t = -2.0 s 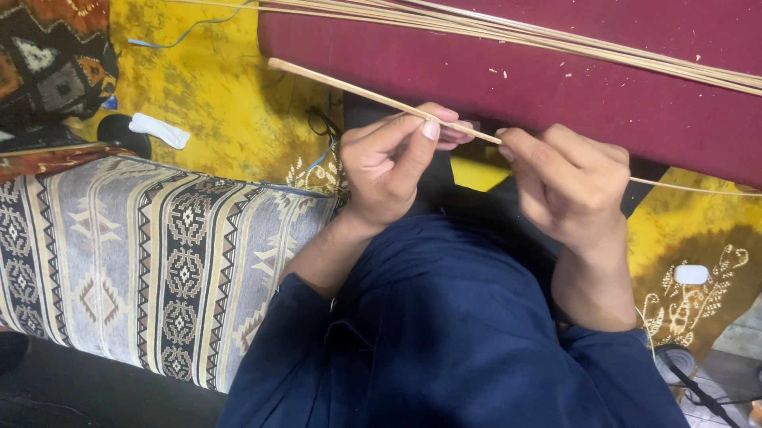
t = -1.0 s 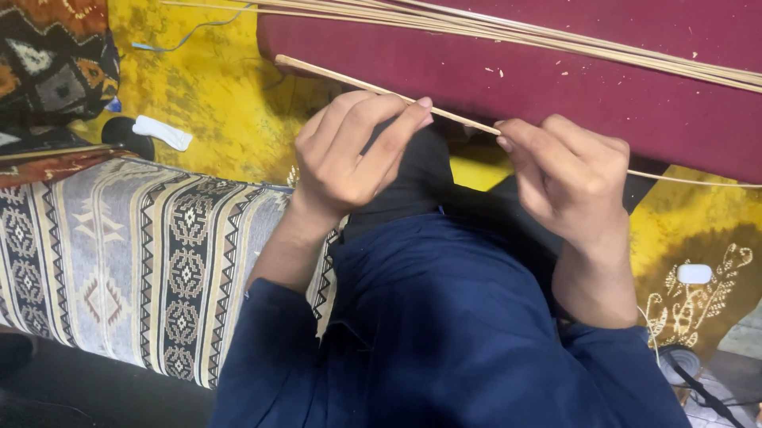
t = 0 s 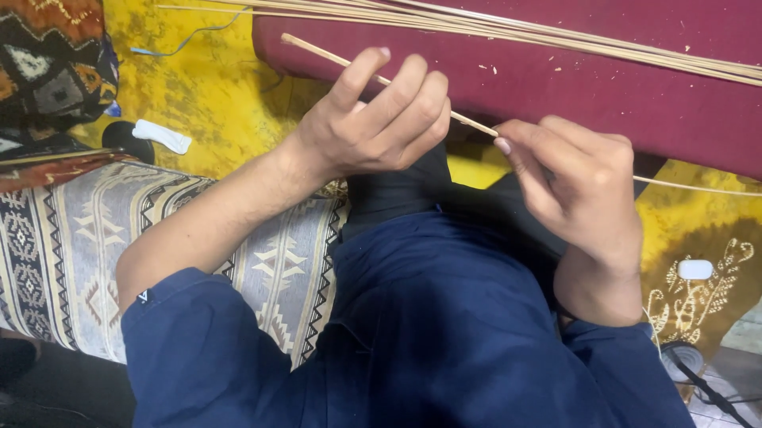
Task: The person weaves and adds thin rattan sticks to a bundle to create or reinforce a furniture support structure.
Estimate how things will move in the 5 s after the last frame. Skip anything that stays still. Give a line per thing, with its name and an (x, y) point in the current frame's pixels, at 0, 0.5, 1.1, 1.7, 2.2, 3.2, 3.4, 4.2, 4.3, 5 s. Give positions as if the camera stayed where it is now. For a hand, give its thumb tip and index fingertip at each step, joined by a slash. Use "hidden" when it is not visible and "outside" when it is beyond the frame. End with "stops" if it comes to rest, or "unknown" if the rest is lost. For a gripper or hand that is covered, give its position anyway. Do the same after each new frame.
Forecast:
thin rattan stick: (488, 131) (482, 133) (485, 132) (484, 121) (486, 125) (487, 132) (486, 131) (486, 136) (486, 136) (527, 124)
left hand: (440, 88)/(439, 85) (430, 86)/(430, 86) (411, 110)/(416, 102) (419, 98)/(424, 85) (436, 90)/(429, 86) (420, 103)/(425, 99) (421, 112)/(425, 105) (410, 94)/(416, 88) (405, 89)/(412, 87) (375, 80)/(392, 90)
right hand: (504, 138)/(497, 128) (499, 139)/(492, 133) (502, 142)/(494, 132) (503, 126)/(497, 117) (506, 129)/(501, 119) (507, 139)/(498, 127) (508, 139)/(500, 126) (506, 142)/(499, 131) (505, 143)/(499, 132) (555, 123)/(551, 124)

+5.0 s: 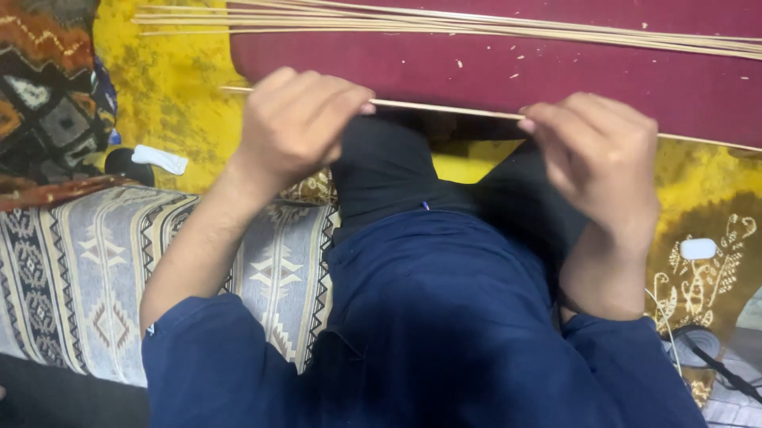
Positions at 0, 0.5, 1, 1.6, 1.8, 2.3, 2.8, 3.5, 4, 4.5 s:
thin rattan stick: (500, 115) (527, 103) (534, 128) (504, 117) (489, 111) (479, 109) (491, 152) (513, 54) stops
left hand: (344, 87)/(363, 95) (371, 66)/(376, 72) (460, 105)/(458, 104) (401, 95)/(404, 97) (381, 86)/(389, 93) (360, 83)/(357, 89) (463, 138)/(473, 138) (499, 48)/(488, 46) (494, 49)/(484, 47) (504, 49)/(479, 51)
right hand: (532, 111)/(527, 113) (569, 107)/(568, 107) (565, 125)/(573, 126) (585, 117)/(595, 125) (580, 117)/(580, 114) (580, 122)/(585, 109) (581, 167)/(583, 163) (544, 65)/(555, 68) (520, 56)/(551, 62) (525, 63)/(548, 70)

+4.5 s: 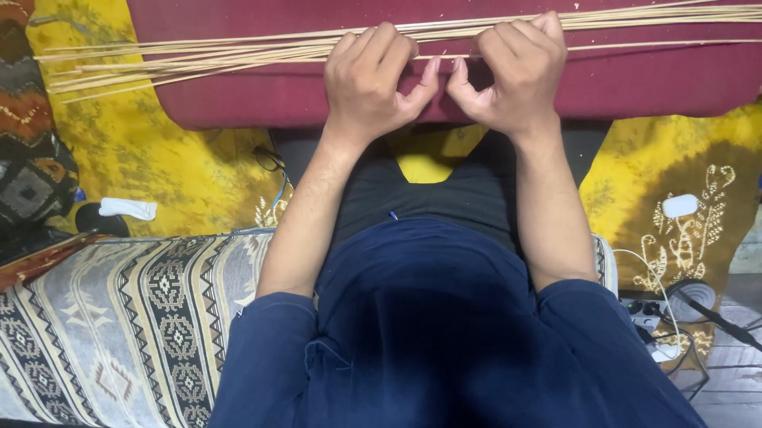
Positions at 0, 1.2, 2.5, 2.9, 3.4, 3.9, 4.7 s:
thin rattan stick: (443, 56) (445, 63) (434, 106) (432, 110) (420, 105) (413, 106) (410, 110)
left hand: (432, 52)/(408, 59) (423, 65)/(423, 61) (392, 99)/(402, 88) (392, 98)/(400, 94) (370, 109)/(377, 112) (368, 110)/(372, 111) (362, 121)/(358, 120)
right hand: (459, 59)/(481, 63) (463, 66)/(465, 55) (499, 117)/(492, 101) (496, 118)/(492, 106) (523, 95)/(522, 99) (532, 99)/(527, 96) (518, 103)/(516, 106)

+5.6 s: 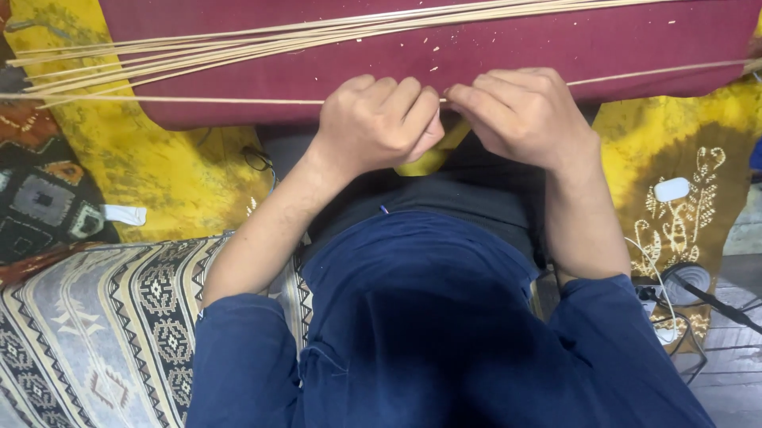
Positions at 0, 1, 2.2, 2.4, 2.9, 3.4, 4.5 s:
thin rattan stick: (312, 102) (325, 94) (329, 92) (330, 91) (331, 90) (333, 87) (334, 82)
left hand: (428, 92)/(413, 100) (422, 87)/(416, 94) (425, 83)/(416, 95) (417, 91)/(413, 96) (431, 81)/(416, 96) (427, 84)/(418, 87) (432, 75)/(434, 73)
right hand: (464, 97)/(456, 88) (468, 78)/(459, 78) (465, 80)/(460, 79) (464, 80)/(459, 77) (462, 78)/(460, 76) (470, 82)/(462, 72) (462, 71)/(462, 68)

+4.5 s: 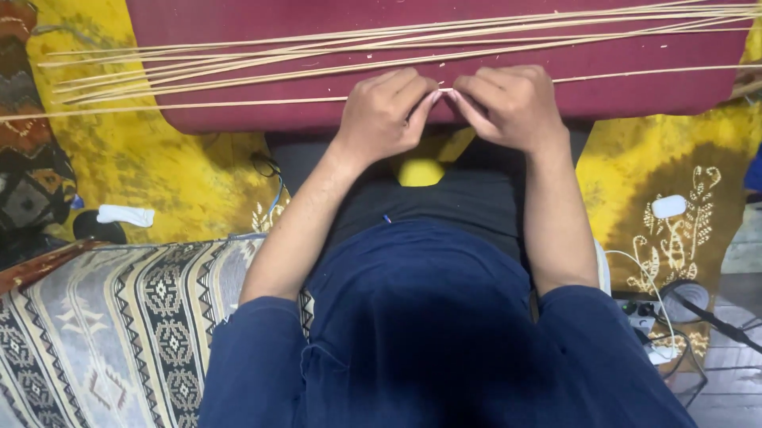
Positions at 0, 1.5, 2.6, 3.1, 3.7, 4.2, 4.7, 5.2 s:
right hand: (460, 91)/(460, 88) (455, 97)/(469, 98) (448, 96)/(455, 91) (456, 88)/(455, 90) (459, 100)/(451, 87) (459, 102)/(452, 90) (454, 97)/(455, 92) (452, 106)/(452, 97)

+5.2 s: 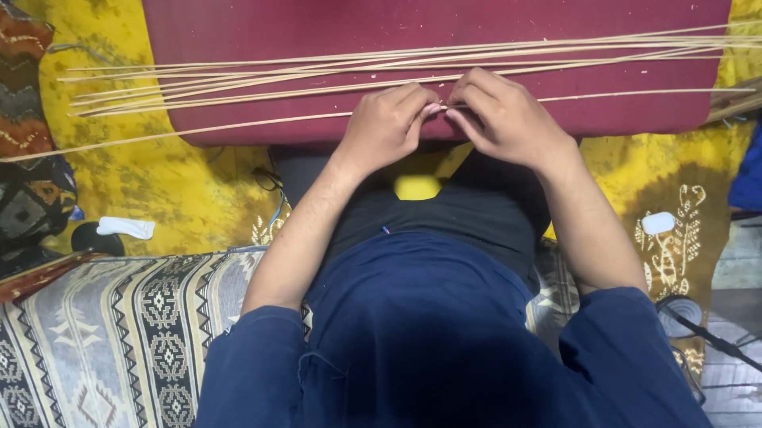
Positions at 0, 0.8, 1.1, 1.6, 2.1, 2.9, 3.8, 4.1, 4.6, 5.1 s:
left hand: (424, 108)/(428, 104) (421, 106)/(428, 106) (433, 116)/(433, 108) (431, 111)/(426, 109) (415, 101)/(414, 99) (433, 111)/(436, 108) (438, 106)/(440, 107) (438, 108)/(438, 108) (446, 109)/(446, 105) (450, 111)/(448, 104)
right hand: (455, 111)/(456, 102) (463, 101)/(454, 91) (449, 118)/(451, 101) (450, 108)/(449, 106) (452, 115)/(451, 104) (465, 110)/(476, 103) (459, 108)/(458, 100) (459, 112)/(456, 104) (454, 116)/(452, 109) (486, 110)/(470, 107)

